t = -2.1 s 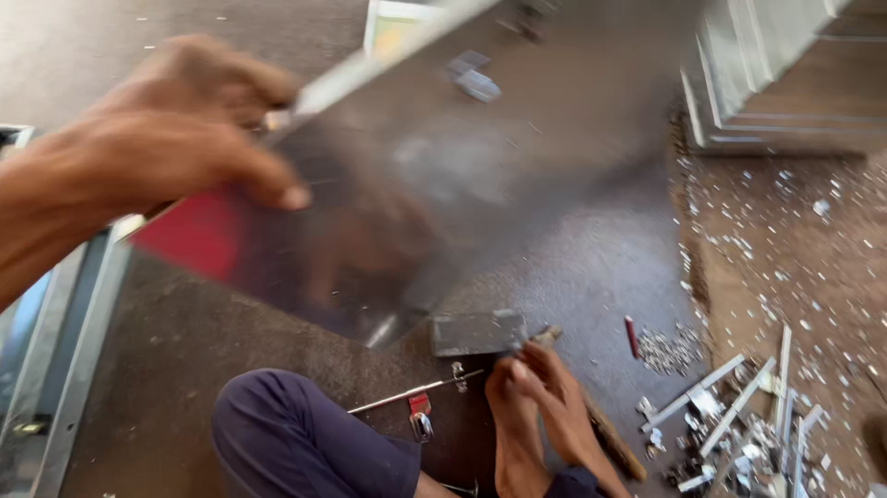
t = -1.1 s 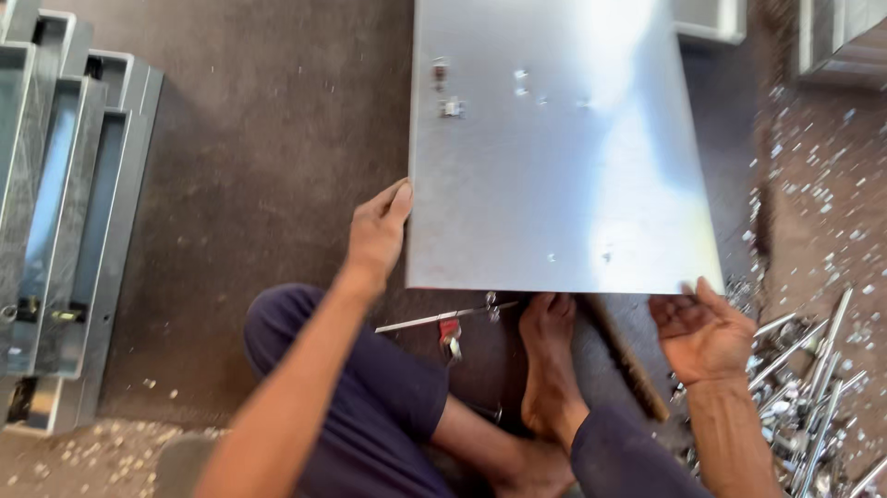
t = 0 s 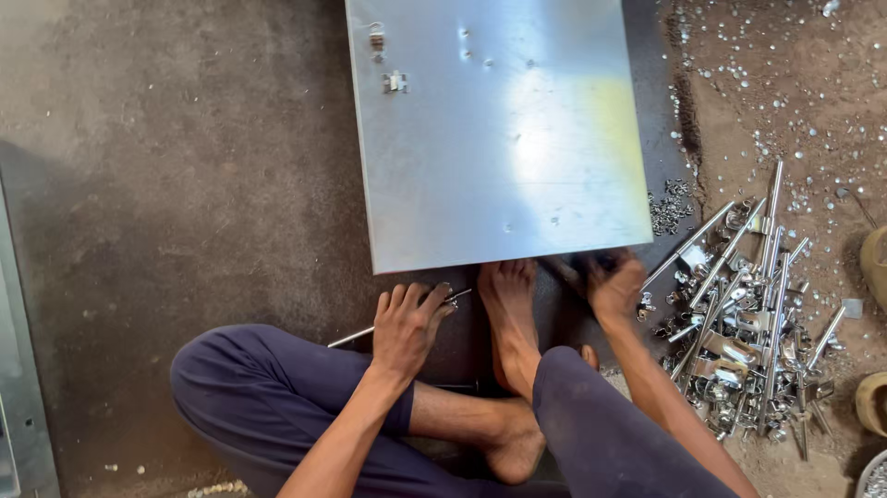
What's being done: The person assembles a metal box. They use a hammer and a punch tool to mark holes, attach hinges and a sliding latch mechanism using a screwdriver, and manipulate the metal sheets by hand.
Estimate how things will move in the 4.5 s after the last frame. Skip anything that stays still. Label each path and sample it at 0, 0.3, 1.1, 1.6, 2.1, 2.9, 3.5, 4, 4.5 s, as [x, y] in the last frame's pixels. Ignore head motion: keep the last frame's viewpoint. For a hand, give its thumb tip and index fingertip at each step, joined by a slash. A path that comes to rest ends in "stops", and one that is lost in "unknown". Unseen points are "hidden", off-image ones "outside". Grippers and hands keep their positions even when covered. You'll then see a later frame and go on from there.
sheet-metal door panel with latch fittings: [499, 118] [499, 118] [444, 154] [461, 175] stops
steel sliding latch bolt: [395, 318] [408, 326] [358, 319] [386, 226] [410, 156] [353, 139] [350, 139] [340, 148] [334, 153]
left hand: [448, 310]/[442, 287] [437, 320]/[445, 305] [362, 310]/[364, 302] [458, 235]/[468, 226] [498, 169]/[502, 167] [421, 153]/[417, 145] [420, 157]/[418, 135] [410, 157]/[420, 149] [414, 157]/[421, 149]
right hand: [585, 255]/[596, 249] [649, 247]/[650, 251] [622, 235]/[616, 243] [625, 206]/[627, 204] [648, 204]/[648, 198] [429, 128]/[432, 137] [429, 125]/[429, 119] [436, 152]/[432, 147] [433, 159]/[435, 151]

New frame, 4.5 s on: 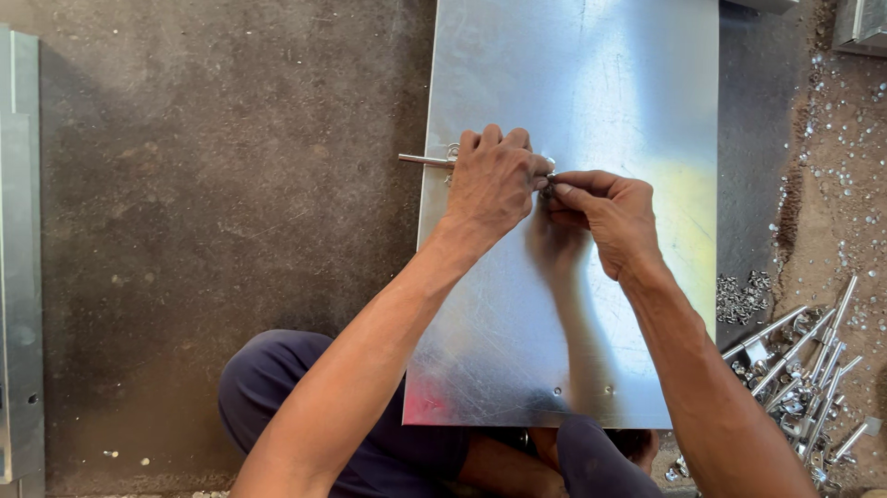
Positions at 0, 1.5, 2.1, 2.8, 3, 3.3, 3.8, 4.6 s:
sheet-metal door panel with latch fittings: [571, 201] [568, 210] outside [540, 175] [535, 179] [521, 119] [515, 74] [519, 170]
steel sliding latch bolt: [474, 166] [490, 172] [538, 249] [594, 341] [588, 354] [572, 289] [557, 224] [540, 353]
wooden-handled hammer: hidden hidden outside outside outside outside outside [683, 451]
left hand: [538, 178]/[546, 170] [444, 269]/[449, 211] outside [485, 329]/[495, 319] [490, 239]/[499, 229] [514, 185]/[525, 163] [489, 109]/[531, 99] [489, 239]/[515, 229]
right hand: [560, 188]/[559, 176] [551, 195]/[551, 173] outside [629, 262]/[572, 229] [624, 271]/[573, 237] [552, 283]/[556, 249] [561, 159]/[583, 134] [676, 463]/[672, 435]

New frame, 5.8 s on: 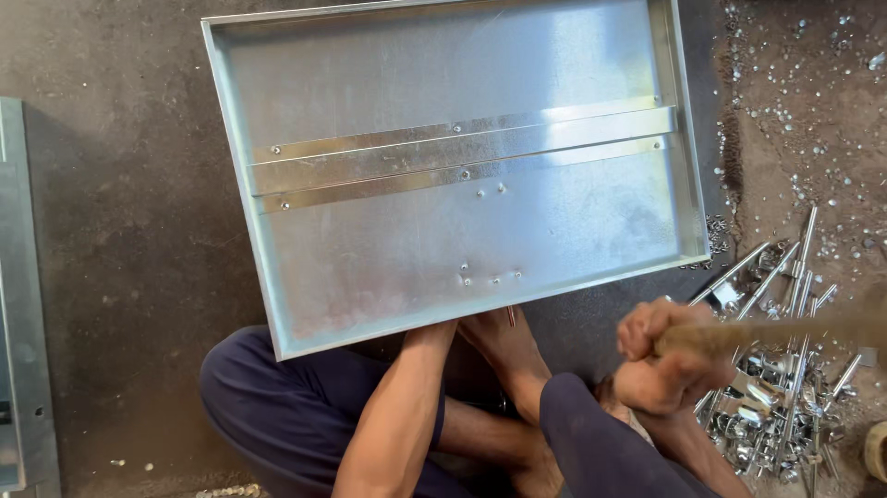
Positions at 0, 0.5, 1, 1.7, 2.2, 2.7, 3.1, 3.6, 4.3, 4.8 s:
sheet-metal door panel with latch fittings: [464, 166] [465, 170] [511, 174] [511, 163] [522, 162] [531, 184] [541, 179] [580, 238] outside outside
steel sliding latch bolt: [510, 317] [506, 322] [547, 325] [548, 324] [548, 324] [548, 324] [548, 324] [563, 295] hidden hidden
wooden-handled hammer: [769, 332] [580, 257] [682, 229] [658, 215] [585, 237] [594, 257] [611, 319] [583, 273] stops
left hand: [445, 232]/[463, 220] [444, 224]/[461, 211] [488, 240]/[501, 226] [571, 349]/[569, 288] [474, 308]/[525, 235] [476, 314]/[529, 241] [485, 302]/[531, 242] [503, 259]/[536, 228] outside outside
right hand: [628, 317]/[611, 313] [598, 289]/[594, 323] [635, 296]/[653, 291] [626, 282]/[646, 281] [592, 302]/[592, 320] [595, 310]/[589, 332] [613, 376]/[609, 379] [690, 314]/[801, 265] outside outside

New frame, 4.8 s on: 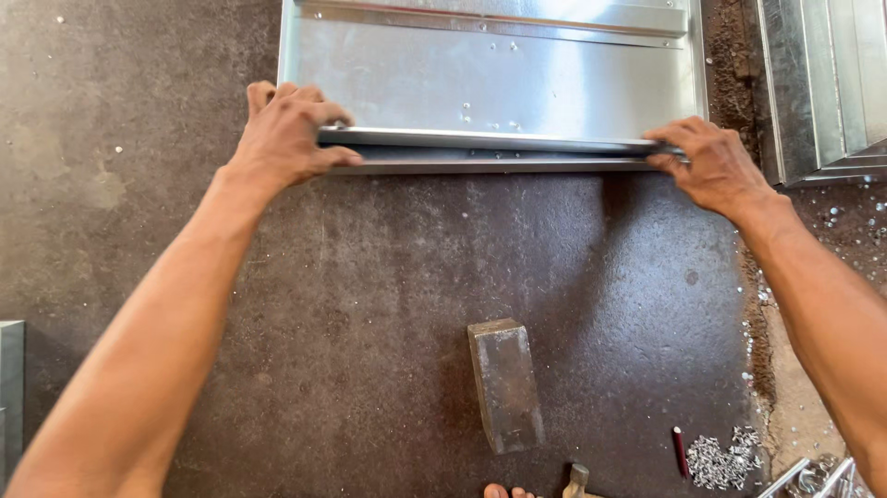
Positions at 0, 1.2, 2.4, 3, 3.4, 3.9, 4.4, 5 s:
sheet-metal door panel with latch fittings: [492, 62] [427, 54] stops
plain sheet-metal door panel: hidden hidden [730, 372] [518, 389] [524, 352] [498, 297] [476, 273] [476, 273]
wooden-handled hammer: [579, 484] [579, 484] [579, 484] [579, 484] [579, 484] [579, 484] [579, 484] [713, 474]
left hand: [356, 161]/[340, 128] [456, 195]/[457, 177] outside outside outside [417, 422]/[409, 408] [560, 496]/[559, 487] [693, 490]/[717, 484]

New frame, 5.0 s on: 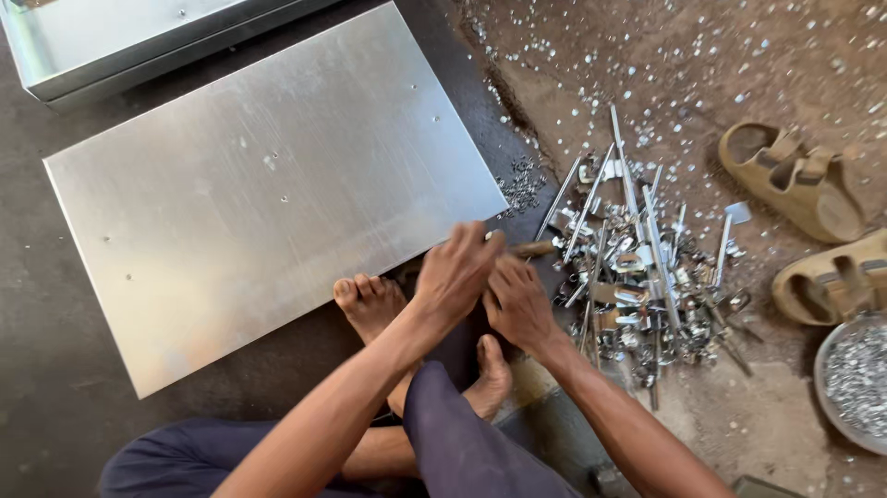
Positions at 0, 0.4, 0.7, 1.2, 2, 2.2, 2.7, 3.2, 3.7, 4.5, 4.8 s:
wooden-handled hammer: [516, 252] [515, 278] [519, 309] [523, 328] [534, 374] stops
steel sliding latch bolt: [624, 166] [624, 166] [624, 166] [624, 166] [624, 166] [624, 166] [623, 160] [654, 195] [511, 247] [410, 225] [337, 242]
small steel latch staple: hidden hidden [462, 264] [466, 253] [515, 283] [529, 292] hidden hidden hidden [195, 268] [195, 268]
left hand: [477, 263]/[487, 245] [441, 282]/[445, 269] [463, 271]/[460, 258] [463, 265]/[466, 254] [532, 313]/[545, 292] [531, 293]/[535, 283] [512, 243]/[518, 202] [529, 216]/[529, 203] [430, 272]/[434, 263] [266, 296]/[256, 282] [269, 298]/[261, 287]
right hand: [488, 283]/[487, 263] [534, 308]/[539, 294] [531, 353]/[534, 320] [535, 378]/[540, 349] [579, 326]/[584, 313] [572, 308]/[573, 297] [595, 218]/[604, 192] [689, 205]/[686, 196] [523, 279]/[550, 297] [410, 259]/[412, 263] [343, 276]/[343, 281]

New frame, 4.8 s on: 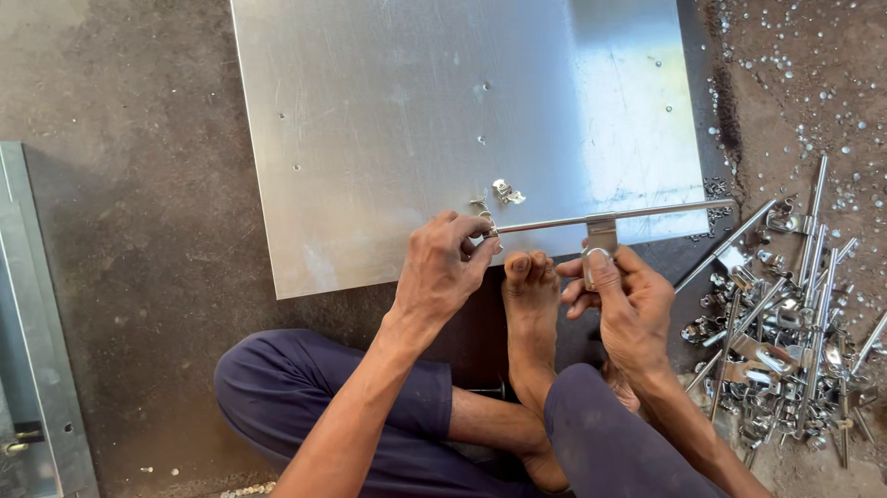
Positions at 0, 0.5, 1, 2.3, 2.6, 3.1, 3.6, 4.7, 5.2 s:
steel sliding latch bolt: [610, 217] [631, 221] [521, 301] [515, 325] [549, 240] [507, 216] [494, 218] [476, 226] [476, 227]
small steel bolt guide bracket: [491, 231] [521, 236] [521, 326] [513, 343] [557, 219] [521, 198] [506, 202] [472, 206] [473, 207]
small steel bolt guide bracket: [507, 192] [507, 192] [515, 172] [507, 230] [526, 261] [489, 226] [477, 231] [481, 246] [483, 246]
small steel latch staple: [480, 206] [480, 206] [480, 206] [480, 206] [480, 206] hidden hidden [507, 230] [508, 231]
left hand: [494, 244]/[487, 230] [537, 245]/[524, 235] [513, 160]/[511, 154] [497, 226]/[481, 200] [463, 189]/[479, 170] [499, 287]/[509, 270] [499, 294]/[506, 284] [470, 261]/[467, 246] [470, 259]/[466, 245]
right hand: [602, 254]/[582, 256] [629, 257]/[607, 263] [559, 300]/[552, 322] [548, 314]/[546, 339] [584, 260]/[563, 277] [540, 236]/[517, 232] [519, 243]/[502, 242] [509, 248]/[493, 216] [512, 249]/[494, 217]

